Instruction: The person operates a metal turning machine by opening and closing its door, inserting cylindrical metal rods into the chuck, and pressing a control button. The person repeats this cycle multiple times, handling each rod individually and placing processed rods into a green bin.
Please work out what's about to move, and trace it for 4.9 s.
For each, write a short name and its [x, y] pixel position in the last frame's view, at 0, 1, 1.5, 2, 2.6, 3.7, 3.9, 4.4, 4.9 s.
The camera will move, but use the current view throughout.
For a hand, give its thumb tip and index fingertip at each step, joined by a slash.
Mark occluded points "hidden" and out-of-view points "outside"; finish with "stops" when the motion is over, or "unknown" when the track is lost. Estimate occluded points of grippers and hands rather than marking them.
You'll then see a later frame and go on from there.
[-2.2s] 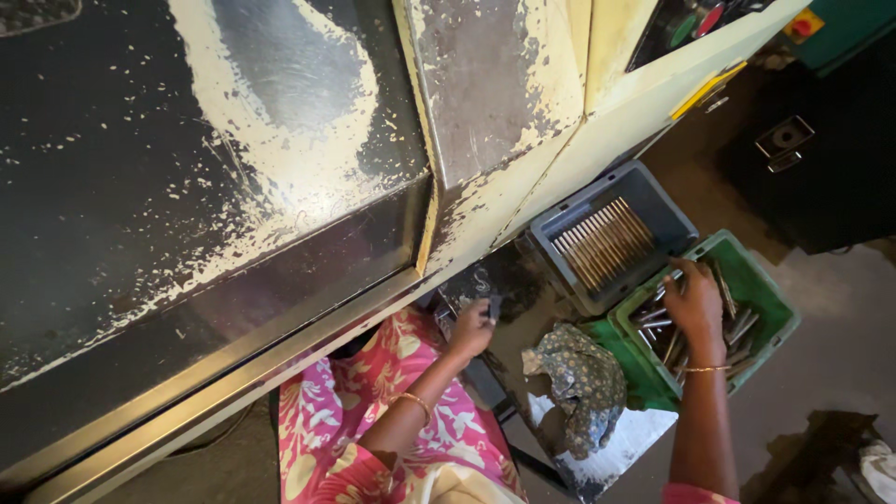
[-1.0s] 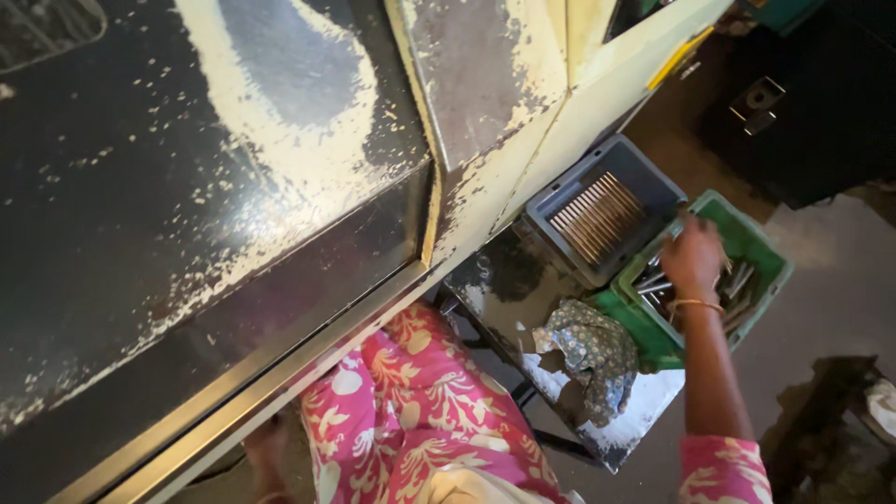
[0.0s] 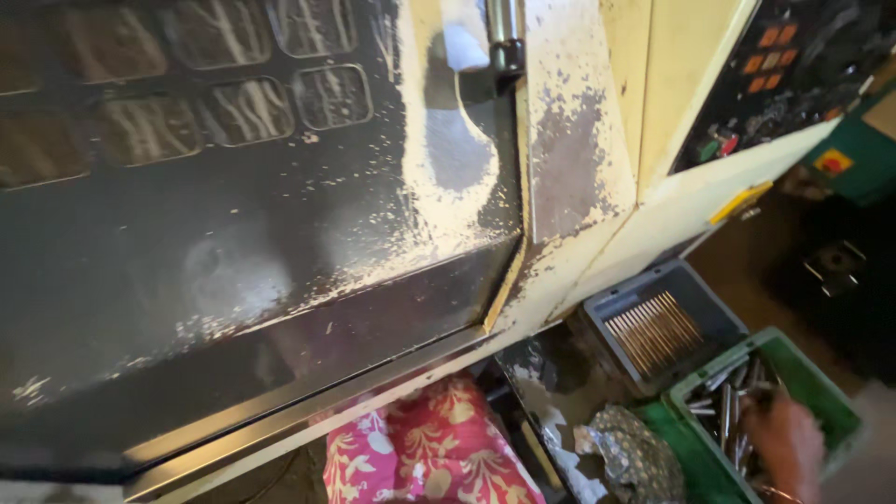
left hand: outside/[511, 470] [353, 500]/[381, 454] [305, 471]/[329, 434] [306, 454]/[323, 426] [344, 426]/[358, 405] [432, 93]/outside [427, 88]/outside [426, 83]/outside [422, 83]/outside
right hand: [740, 397]/[763, 390] outside outside outside outside outside outside outside outside

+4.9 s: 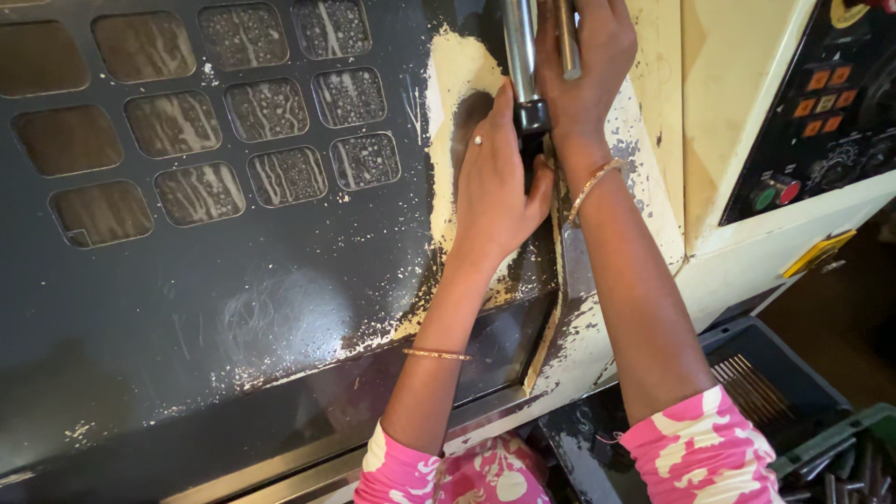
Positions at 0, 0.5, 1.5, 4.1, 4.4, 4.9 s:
dull steel rod: [567, 31] [570, 36] [570, 44] [576, 53] stops
right hand: [555, 11]/outside [551, 4]/[565, 7] [541, 12]/[563, 25] [542, 25]/[564, 35] stops

